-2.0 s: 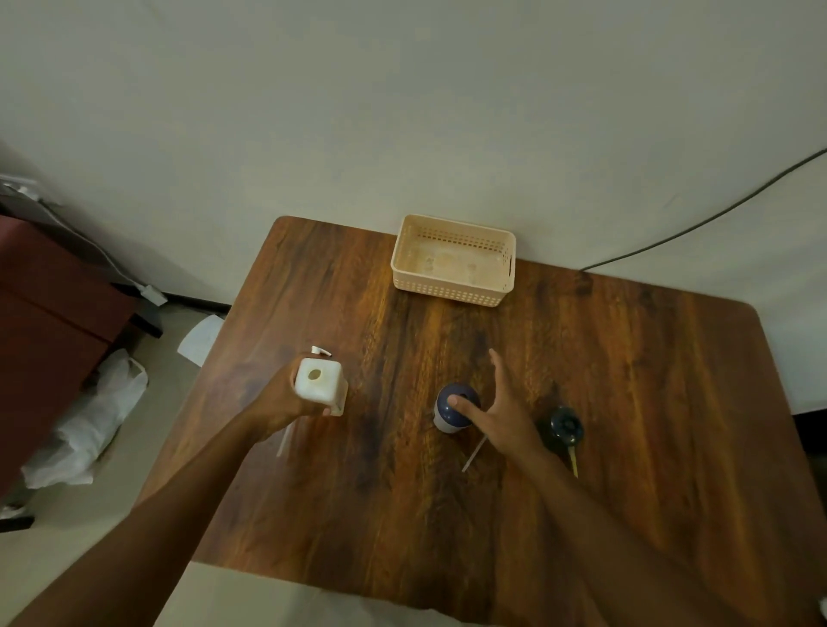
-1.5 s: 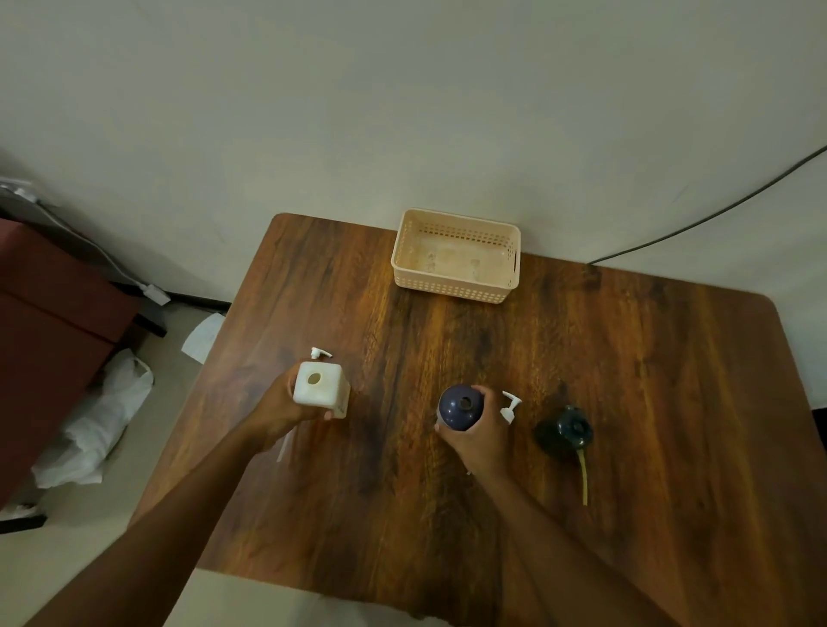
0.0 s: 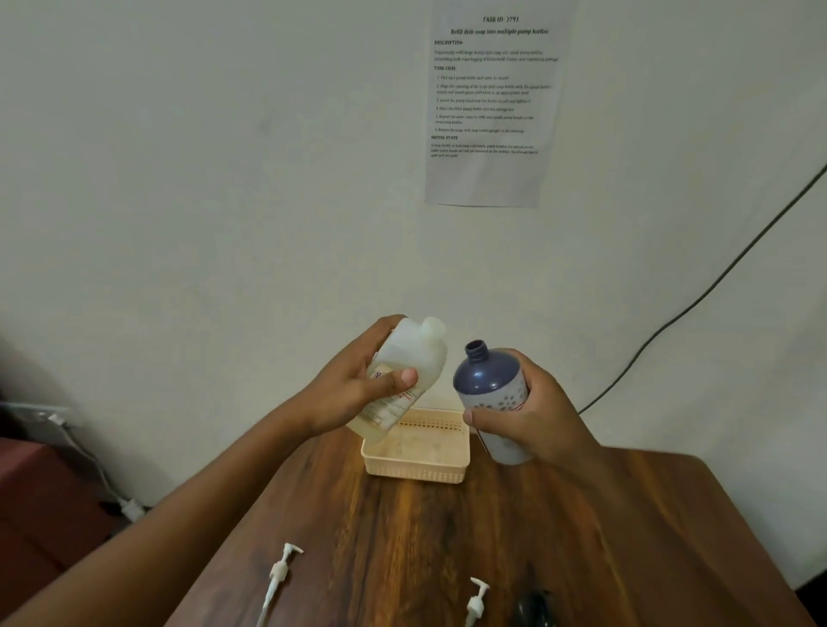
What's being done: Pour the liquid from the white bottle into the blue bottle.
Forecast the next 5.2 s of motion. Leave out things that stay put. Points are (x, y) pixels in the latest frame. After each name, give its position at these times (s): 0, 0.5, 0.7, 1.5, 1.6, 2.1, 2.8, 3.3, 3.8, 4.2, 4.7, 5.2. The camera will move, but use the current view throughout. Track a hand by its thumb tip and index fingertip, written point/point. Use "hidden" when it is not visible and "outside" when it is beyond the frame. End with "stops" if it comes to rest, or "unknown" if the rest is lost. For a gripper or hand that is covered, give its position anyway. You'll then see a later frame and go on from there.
white square soap bottle: (398, 378) (411, 371) (412, 368) (413, 351) (414, 349) (422, 338) (427, 330) (429, 327) (434, 319) (437, 314) (441, 305) (441, 295)
blue bottle with patterned label: (494, 401) (504, 396) (507, 396) (512, 400) (513, 401) (519, 397) (525, 394) (527, 393) (533, 387) (537, 383) (540, 378) (543, 368)
left hand: (416, 370)/(416, 327) (435, 371)/(439, 321) (437, 368)/(441, 317) (444, 359)/(458, 307) (445, 357)/(461, 305) (455, 350)/(474, 296) (461, 344)/(481, 288) (467, 340)/(486, 286) (474, 335)/(492, 280) (475, 328)/(496, 270) (481, 323)/(502, 268) (481, 312)/(503, 257)
right hand: (463, 417)/(480, 362) (473, 408)/(489, 353) (473, 407)/(492, 352) (480, 410)/(498, 355) (481, 409)/(499, 355) (484, 405)/(508, 351) (490, 399)/(516, 343) (492, 396)/(522, 341) (495, 390)/(530, 334) (498, 385)/(536, 331) (500, 375)/(542, 323) (504, 368)/(543, 316)

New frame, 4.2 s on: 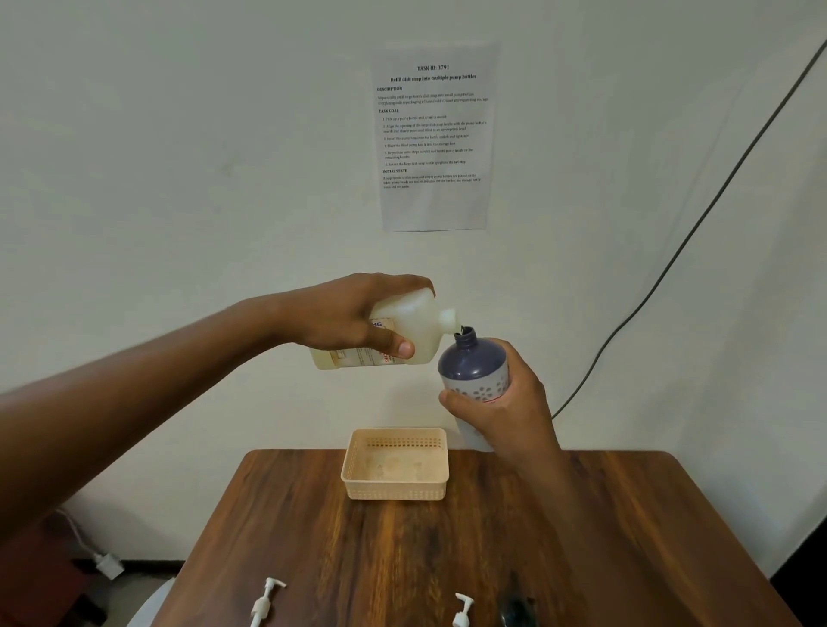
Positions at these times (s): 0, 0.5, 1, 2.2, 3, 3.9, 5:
white square soap bottle: (382, 332) (384, 324) (385, 315) (383, 307) (383, 300) stops
blue bottle with patterned label: (476, 388) (478, 383) (478, 374) (478, 367) stops
left hand: (415, 342)/(435, 289) (419, 337)/(439, 287) (419, 327)/(439, 277) (417, 320)/(440, 267) (418, 314)/(440, 260) stops
right hand: (441, 393)/(475, 342) (443, 384)/(480, 334) (445, 377)/(479, 327) (442, 369)/(479, 321) (444, 365)/(479, 315) stops

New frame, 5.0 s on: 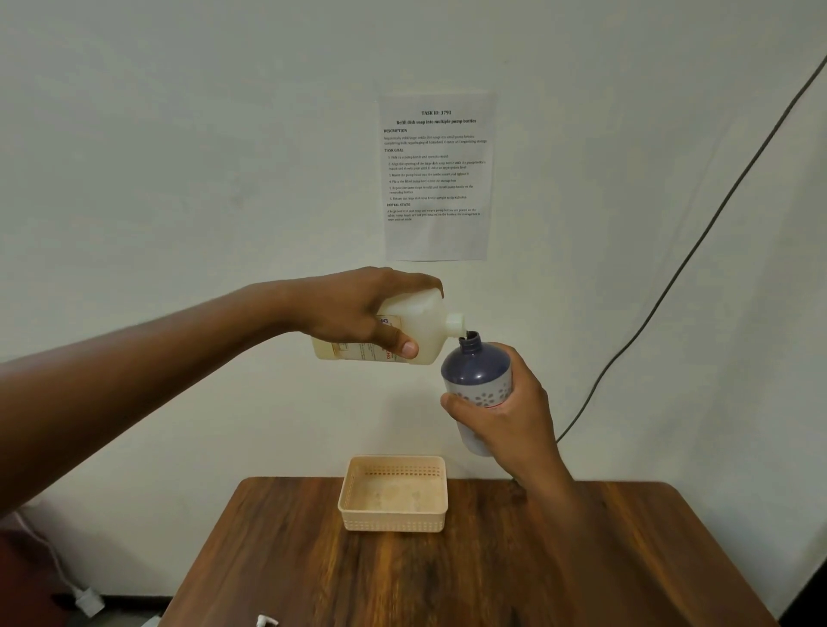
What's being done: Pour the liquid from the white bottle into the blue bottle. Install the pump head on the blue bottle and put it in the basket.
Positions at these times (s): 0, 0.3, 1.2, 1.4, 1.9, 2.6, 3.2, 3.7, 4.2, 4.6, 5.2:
white square soap bottle: (386, 328) (386, 327) (389, 326) (389, 325) (389, 325) (385, 346) (338, 464) (302, 584) (296, 623) stops
blue bottle with patterned label: (479, 392) (479, 391) (480, 391) (480, 391) (479, 392) (464, 386) (425, 444) (394, 492) (384, 502) (429, 496) (536, 517)
left hand: (419, 345)/(443, 288) (421, 345)/(442, 289) (421, 343)/(444, 287) (422, 342)/(445, 287) (424, 342)/(447, 286) (416, 349)/(425, 299) (340, 473)/(336, 430) (300, 601)/(299, 555) outside/(290, 599) (321, 600)/(313, 531) (457, 601)/(452, 532)
right hand: (446, 394)/(480, 345) (445, 394)/(479, 347) (447, 392)/(482, 344) (447, 392)/(483, 344) (448, 392)/(481, 346) (431, 383)/(470, 341) (388, 447)/(426, 402) (360, 503)/(399, 447) (352, 518)/(391, 462) (399, 506)/(435, 459) (507, 509)/(534, 486)

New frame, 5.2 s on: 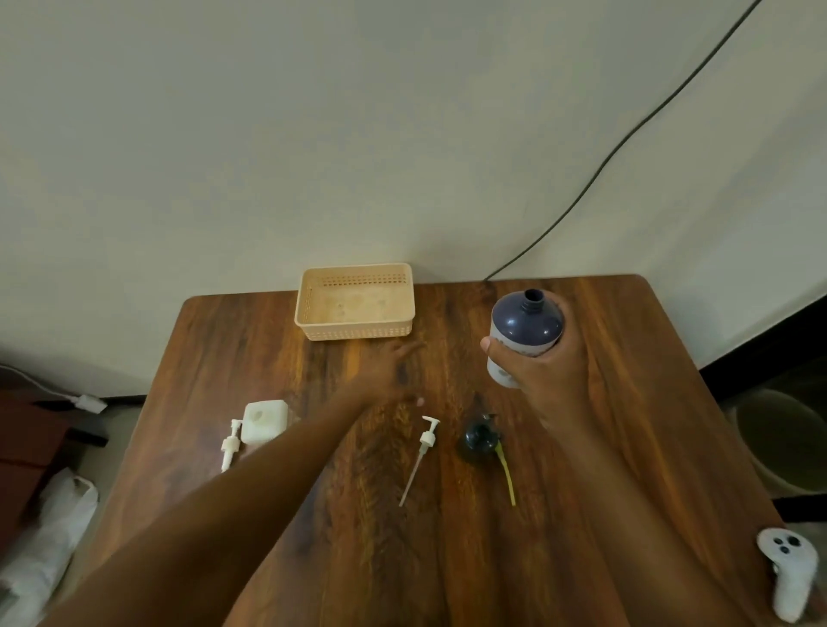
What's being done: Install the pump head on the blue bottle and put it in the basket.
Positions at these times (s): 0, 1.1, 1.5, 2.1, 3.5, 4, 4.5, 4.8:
blue bottle with patterned label: (522, 337) (466, 315) (394, 228) (321, 131) (359, 102) (369, 101) (376, 93) (380, 83)
white pump head with tube: (426, 440) (384, 365) (315, 224) outside outside outside outside outside
left hand: (424, 402)/(419, 341) (388, 363)/(387, 348) (329, 233)/(326, 196) outside outside outside outside outside
right hand: (489, 334)/(522, 299) (430, 320)/(463, 270) (347, 232)/(387, 169) (257, 120)/(304, 49) (289, 54)/outside (293, 63)/outside (289, 45)/outside (307, 53)/outside

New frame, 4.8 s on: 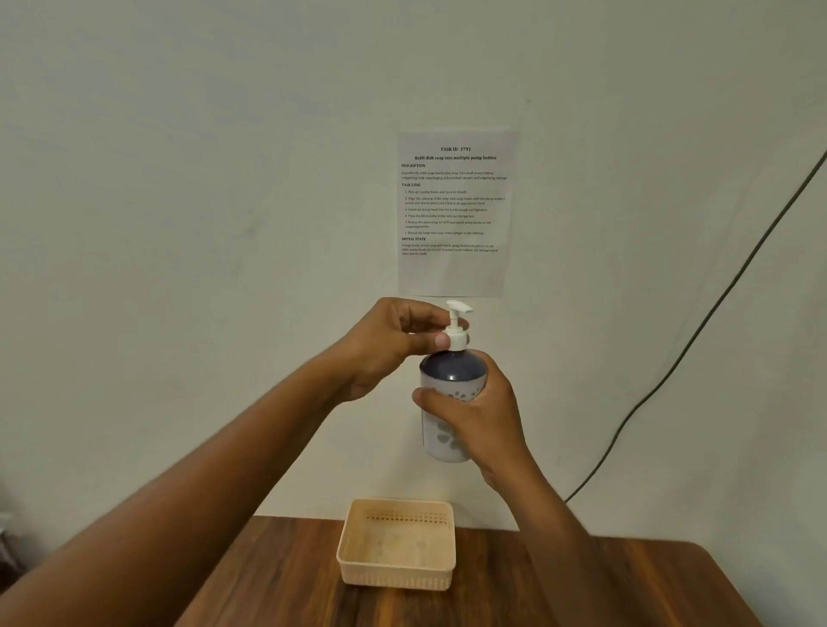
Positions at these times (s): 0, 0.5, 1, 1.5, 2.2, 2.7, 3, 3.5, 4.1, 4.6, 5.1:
blue bottle with patterned label: (452, 403) (457, 399) (460, 400) (460, 402) (445, 421) (414, 436) (390, 453) (370, 502) (366, 518) stops
white pump head with tube: (456, 334) (458, 326) (460, 324) (463, 332) (443, 355) (414, 390) (393, 419) (375, 480) (368, 497) stops
left hand: (448, 339)/(460, 329) (467, 338)/(458, 326) (475, 334)/(456, 327) (468, 342)/(468, 329) (447, 355)/(455, 352) (365, 397)/(355, 366) (355, 428)/(340, 396) (345, 470)/(328, 438) (337, 497)/(320, 466) (336, 506)/(314, 473) (320, 567)/(302, 524)
right hand: (417, 391)/(456, 351) (422, 383)/(459, 348) (424, 380)/(463, 346) (427, 386)/(462, 350) (420, 407)/(447, 370) (385, 428)/(418, 394) (364, 450)/(395, 419) (350, 506)/(376, 478) (344, 518)/(373, 493) (343, 522)/(375, 492) (329, 577)/(370, 520)

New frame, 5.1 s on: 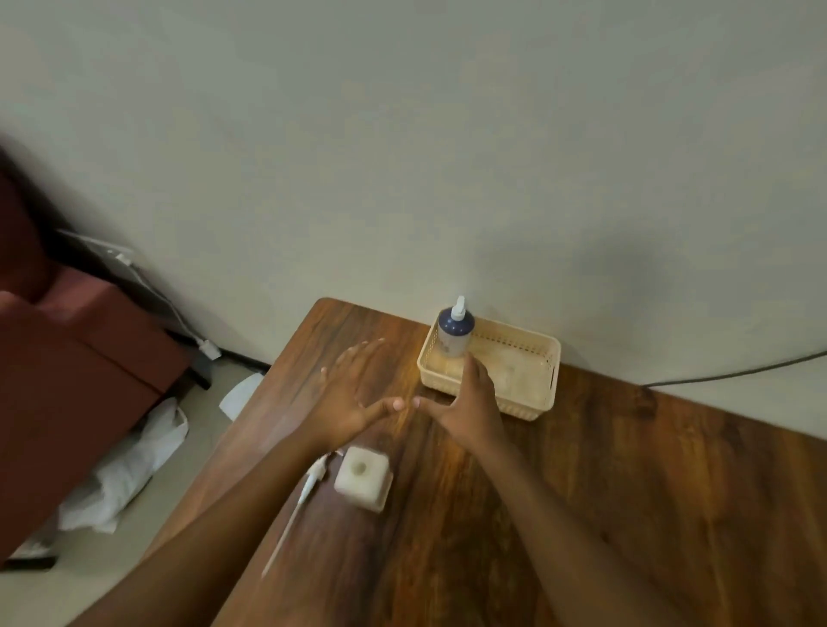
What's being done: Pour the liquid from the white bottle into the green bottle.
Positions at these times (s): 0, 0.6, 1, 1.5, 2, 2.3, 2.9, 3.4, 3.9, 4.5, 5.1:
white square soap bottle: (364, 478) (363, 482) (391, 488) (485, 527) (498, 522) (498, 508) (542, 402) (666, 261) (750, 222) (787, 172) (796, 104)
dark green bottle: hidden (615, 621) (615, 621) (615, 621) (611, 614) (622, 594) (734, 515) outside outside outside outside
left hand: (404, 396)/(384, 336) (364, 533)/(367, 467) (395, 536)/(393, 475) (497, 578)/(496, 516) (518, 575)/(508, 503) (527, 560)/(506, 477) (596, 442)/(573, 335) outside/(808, 77) unknown
right hand: (411, 396)/(466, 345) (411, 484)/(472, 419) (493, 502)/(563, 442) (574, 622)/(653, 555) (563, 620)/(610, 582) (575, 595)/(616, 575) (638, 486)/(747, 424) outside outside outside outside

